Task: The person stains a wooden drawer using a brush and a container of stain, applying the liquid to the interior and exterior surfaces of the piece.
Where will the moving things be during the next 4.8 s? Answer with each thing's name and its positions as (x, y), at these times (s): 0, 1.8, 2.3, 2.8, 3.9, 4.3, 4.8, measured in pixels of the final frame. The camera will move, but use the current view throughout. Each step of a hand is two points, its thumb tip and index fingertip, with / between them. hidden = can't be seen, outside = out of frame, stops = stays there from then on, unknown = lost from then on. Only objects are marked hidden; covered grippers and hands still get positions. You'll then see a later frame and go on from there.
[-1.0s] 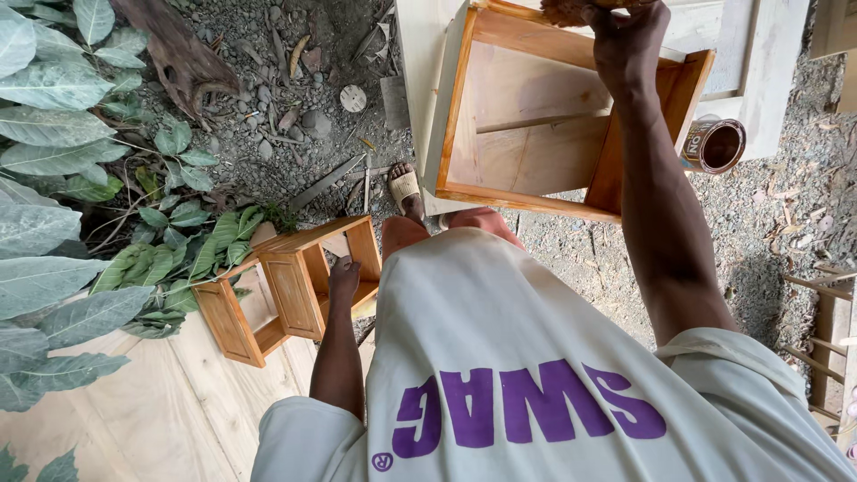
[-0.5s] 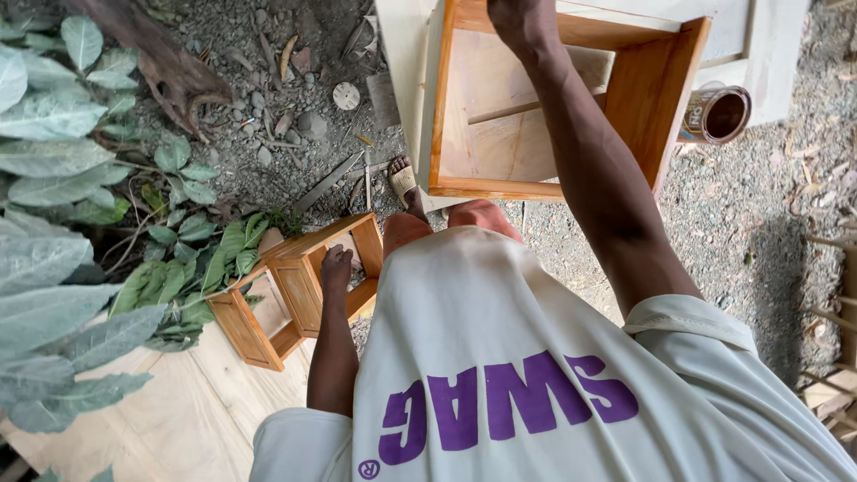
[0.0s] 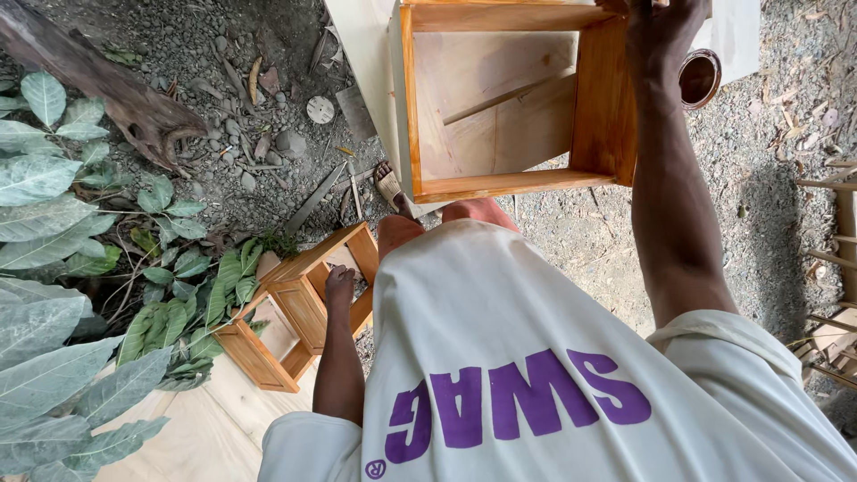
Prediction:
wooden drawer with a pale front panel: (516, 96) (516, 96) (516, 96) (516, 96) (516, 96) (460, 80) (489, 87)
paintbrush with a red-tipped handle: hidden (552, 21) (498, 11) outside (726, 235) (627, 255) (575, 190)
left hand: (355, 263)/(345, 260) (347, 267)/(339, 265) (350, 263)/(340, 258) (351, 264)/(342, 259) (540, 70)/(532, 73) (501, 37)/(506, 43) (517, 42)/(510, 47)

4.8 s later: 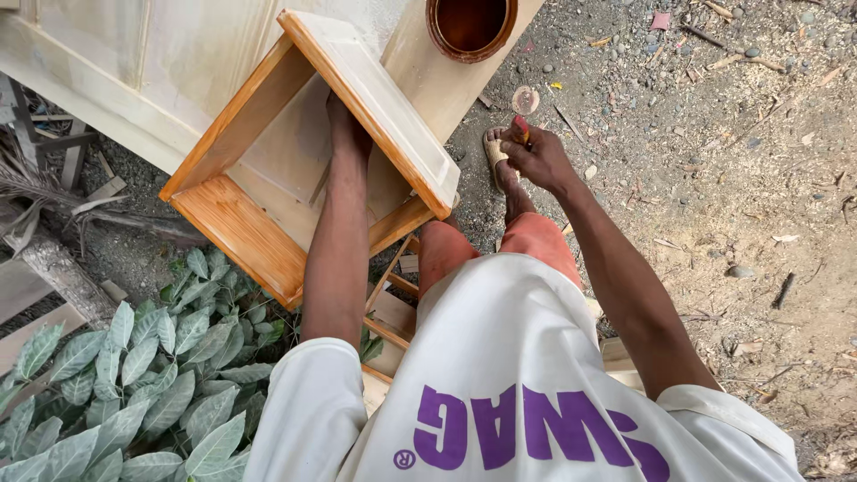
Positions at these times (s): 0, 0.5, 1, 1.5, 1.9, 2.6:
wooden drawer with a pale front panel: (315, 161) (307, 165) (301, 154) (273, 193) (238, 195) (80, 289)
paintbrush with a red-tipped handle: (518, 142) (469, 169) (463, 170) (434, 186) (438, 163) (297, 227)
left hand: (345, 70)/(359, 63) (331, 71)/(355, 62) (299, 74)/(353, 53) (236, 112)/(325, 88) (95, 175)/(205, 119) outside/(89, 154)
right hand: (504, 143)/(506, 138) (457, 169)/(446, 165) (447, 176)/(435, 168) (414, 196)/(423, 196) (415, 173)/(431, 183) (281, 239)/(289, 237)

